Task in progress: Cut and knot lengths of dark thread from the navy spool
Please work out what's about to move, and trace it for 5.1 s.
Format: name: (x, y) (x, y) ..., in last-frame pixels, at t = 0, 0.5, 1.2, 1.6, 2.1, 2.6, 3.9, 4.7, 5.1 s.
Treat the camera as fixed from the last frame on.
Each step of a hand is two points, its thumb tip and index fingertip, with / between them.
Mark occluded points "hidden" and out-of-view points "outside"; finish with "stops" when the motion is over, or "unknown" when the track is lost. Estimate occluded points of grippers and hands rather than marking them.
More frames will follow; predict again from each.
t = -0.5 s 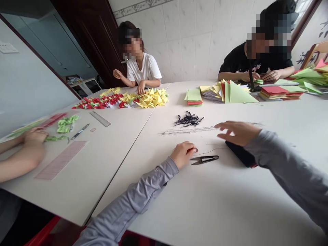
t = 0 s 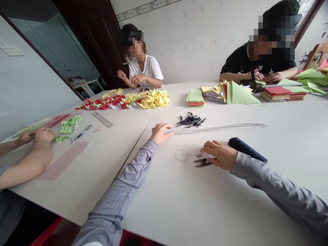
bundle of dark thread strands: (215, 128) (213, 126) (207, 136) (201, 132) (202, 134) (185, 106) (179, 111) (202, 135) (204, 136)
left hand: (172, 134)/(172, 130) (168, 134)/(168, 136) (175, 138)/(177, 140) (170, 141)/(169, 142) (213, 122)/(212, 128) (178, 102)/(179, 106) (162, 96)/(165, 94) (205, 134)/(205, 133) (208, 134)/(205, 133)
right hand: (207, 158)/(200, 152) (206, 151)/(201, 147) (208, 135)/(208, 141) (221, 127)/(223, 131) (212, 125)/(211, 130) (210, 124)/(212, 129) (201, 153)/(197, 146) (210, 132)/(206, 132) (205, 134)/(209, 135)

